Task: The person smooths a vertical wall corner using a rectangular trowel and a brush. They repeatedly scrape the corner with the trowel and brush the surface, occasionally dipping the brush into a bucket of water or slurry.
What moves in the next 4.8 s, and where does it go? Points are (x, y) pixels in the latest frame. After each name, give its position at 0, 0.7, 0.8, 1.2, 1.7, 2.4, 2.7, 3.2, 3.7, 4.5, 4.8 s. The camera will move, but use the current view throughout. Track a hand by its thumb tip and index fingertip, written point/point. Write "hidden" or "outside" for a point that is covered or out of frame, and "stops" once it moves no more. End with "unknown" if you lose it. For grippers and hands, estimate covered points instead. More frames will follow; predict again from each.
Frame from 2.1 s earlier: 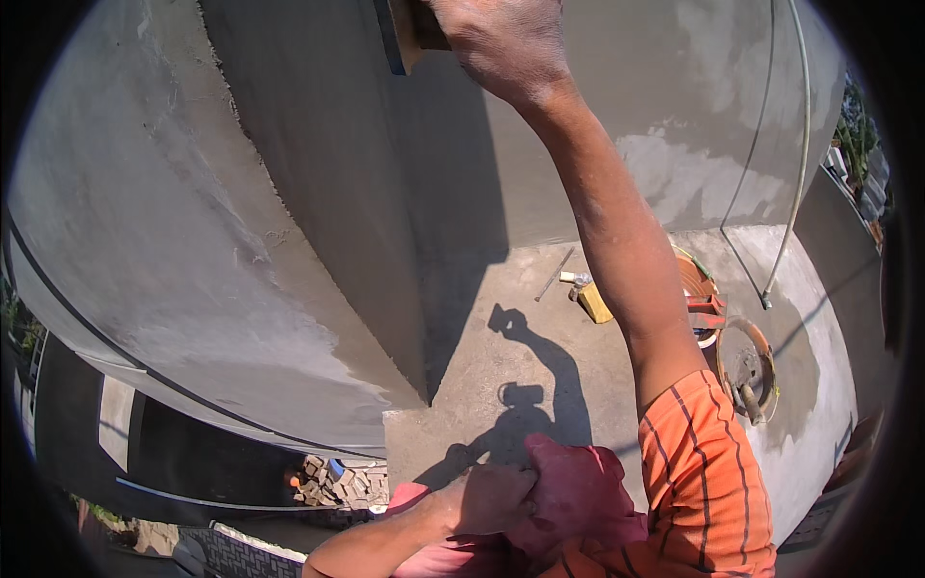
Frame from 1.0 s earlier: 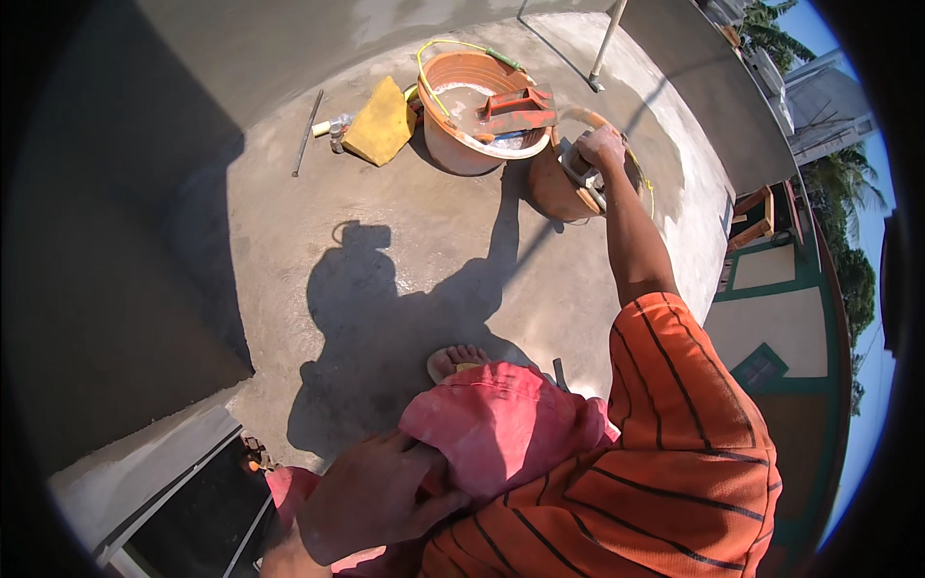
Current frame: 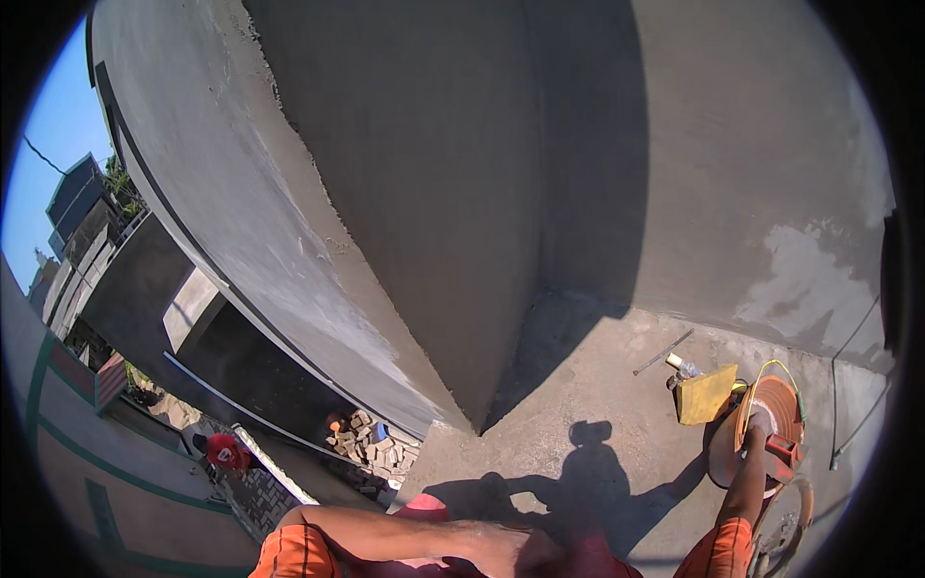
rectangular wooden trowel with blue face: (770, 490) (823, 379) (856, 164) hidden hidden outside (341, 14) hidden hidden (665, 332) (728, 460)
right hand: (772, 430)/(779, 423) (846, 369)/(824, 358) unknown

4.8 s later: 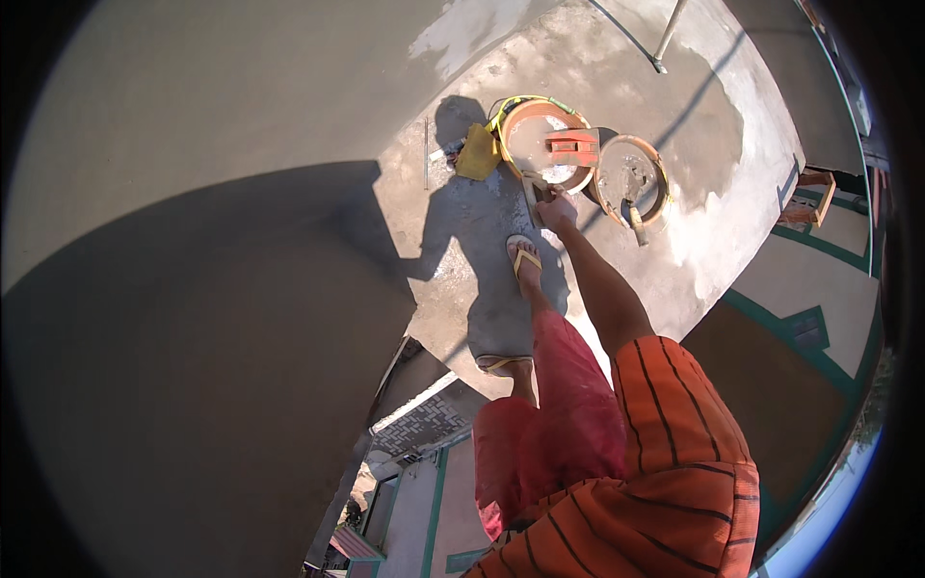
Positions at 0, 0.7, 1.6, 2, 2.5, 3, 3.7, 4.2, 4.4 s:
left hand: (195, 527)/(181, 523) outside unknown
right hand: (538, 205)/(548, 187) (540, 183)/(526, 180) unknown

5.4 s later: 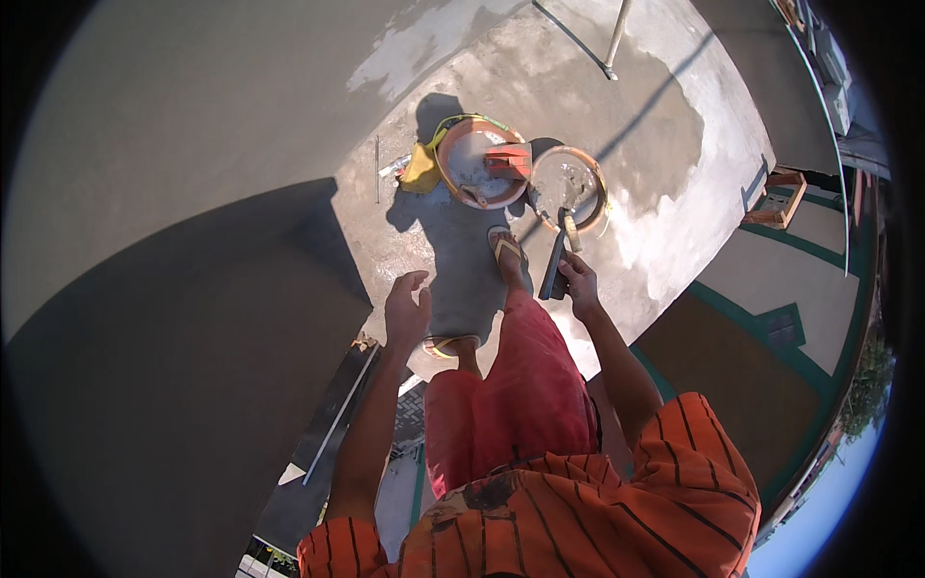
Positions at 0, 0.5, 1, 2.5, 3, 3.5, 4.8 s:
rectangular wooden trowel with blue face: (556, 267) (607, 376) (580, 272) hidden outside hidden hidden
paint brush with orange-tipped handle: hidden (478, 217) (461, 171) (314, 474) (319, 477) (311, 487) (305, 551)
left hand: (425, 290)/(424, 274) (476, 207)/(480, 202) (467, 181)/(466, 178) (319, 484)/(316, 482) (326, 486)/(322, 486) (321, 497)/(317, 497) (315, 558)/(311, 557)
right hand: (559, 262)/(558, 253) (611, 367)/(613, 364) (585, 267)/(585, 261) unknown

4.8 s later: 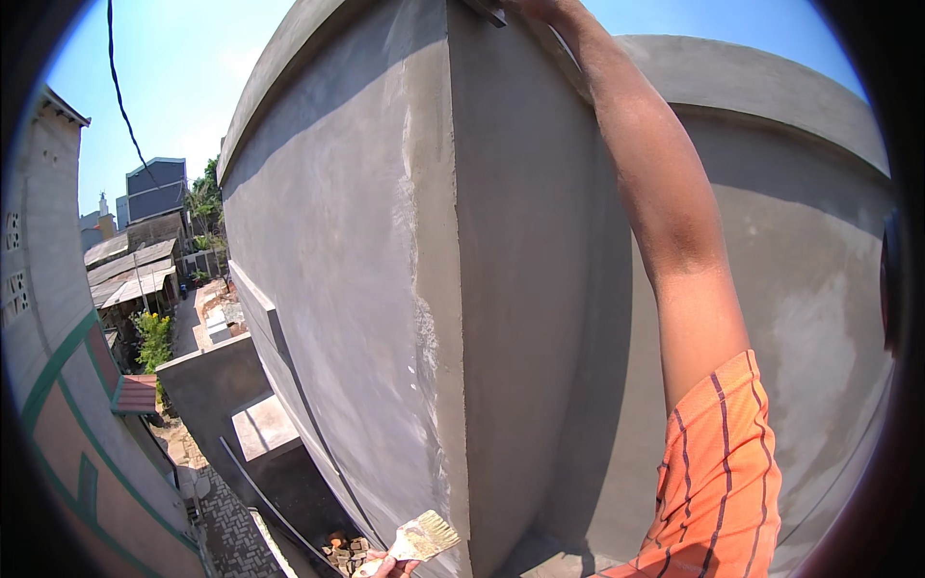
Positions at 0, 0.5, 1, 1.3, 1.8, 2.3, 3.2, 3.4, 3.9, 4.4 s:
rectangular wooden trowel with blue face: (488, 10) (516, 24) (509, 442) (512, 541) (480, 438) (507, 506) outside (481, 571) (468, 469) (476, 554)
paint brush with orange-tipped handle: (406, 545) (397, 531) (416, 547) (456, 550) (397, 566) (370, 570) outside outside outside outside
left hand: (393, 550)/(385, 544) (384, 542)/(375, 534) (397, 559)/(387, 552) (436, 556)/(429, 550) (379, 576)/(368, 570) (347, 576)/(340, 569) outside/(379, 574) outside/(361, 574) outside outside
right hand: outside (505, 12)/outside (516, 454)/(515, 432) (524, 534)/(504, 526) (478, 453)/(492, 426) (510, 501)/(518, 494) outside/(444, 574) (489, 569)/(485, 562) (480, 449)/(490, 439) (478, 548)/(481, 548)

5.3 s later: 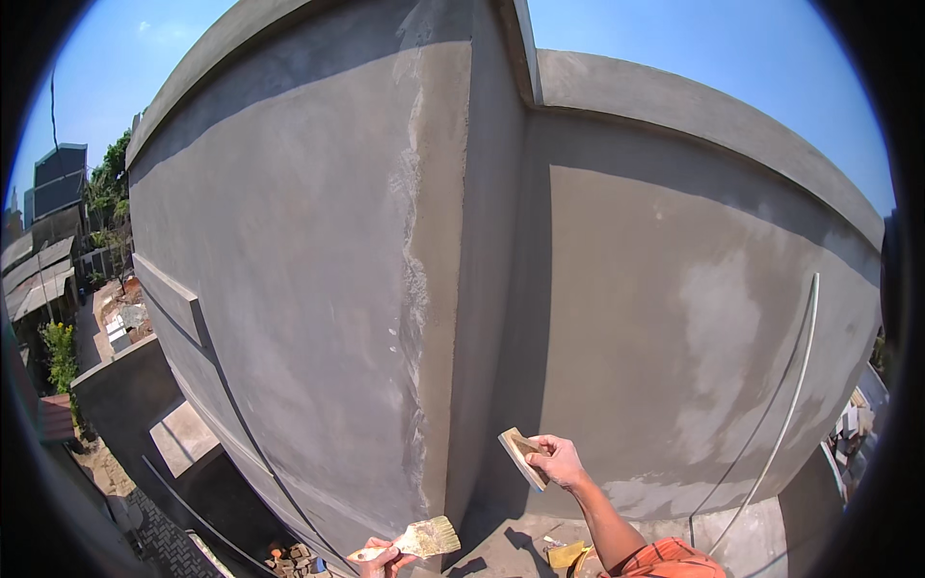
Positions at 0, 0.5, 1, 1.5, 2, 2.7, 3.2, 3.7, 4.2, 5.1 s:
rectangular wooden trowel with blue face: (523, 458) outside (385, 117) (431, 62) (433, 397) (484, 207) (440, 272) (398, 335) (517, 331) (449, 299)
paint brush with orange-tipped handle: hidden hidden hidden hidden (380, 474) (437, 469) (411, 481) (378, 444) (369, 348) (277, 293)
right hand: (533, 445)/(532, 430) outside (402, 100)/(378, 90) (456, 60)/(429, 47) (427, 389)/(412, 384) (507, 224)/(488, 193) (425, 39)/(423, 18) (400, 334)/(398, 306) (514, 311)/(500, 313) (455, 305)/(441, 289)

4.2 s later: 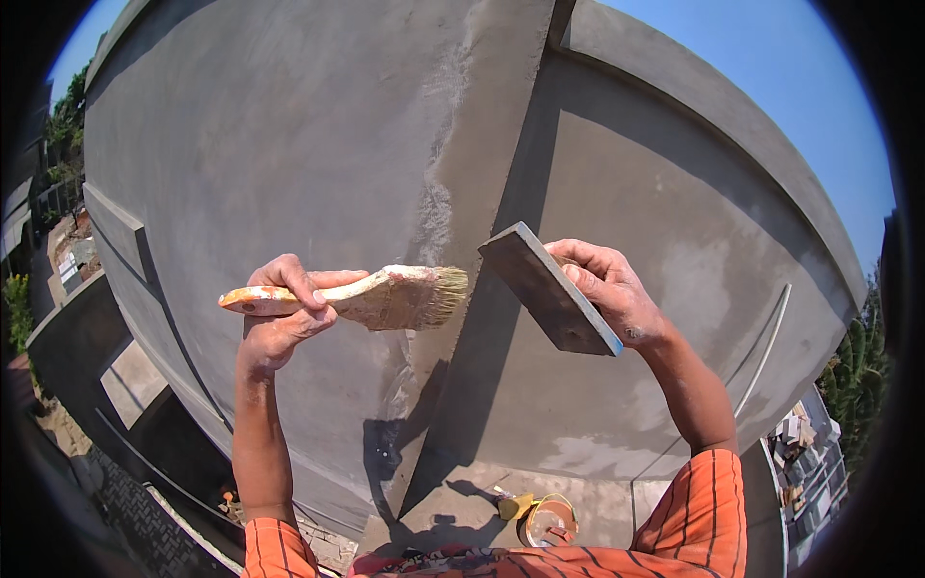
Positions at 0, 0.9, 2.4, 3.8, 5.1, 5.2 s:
rectangular wooden trowel with blue face: (551, 290) (462, 239) (596, 77) (465, 111) (516, 389) (525, 389)
paint brush with orange-tipped handle: (358, 298) (235, 221) (278, 109) (261, 326) outside outside
left hand: (327, 315)/(303, 307) (206, 240)/(187, 231) (270, 141)/(252, 141) (260, 377)/(246, 383) outside outside
right hand: (557, 268)/(525, 264) (468, 247)/(454, 225) (612, 90)/(602, 55) (489, 91)/(476, 76) (524, 408)/(525, 383) (536, 408)/(534, 381)

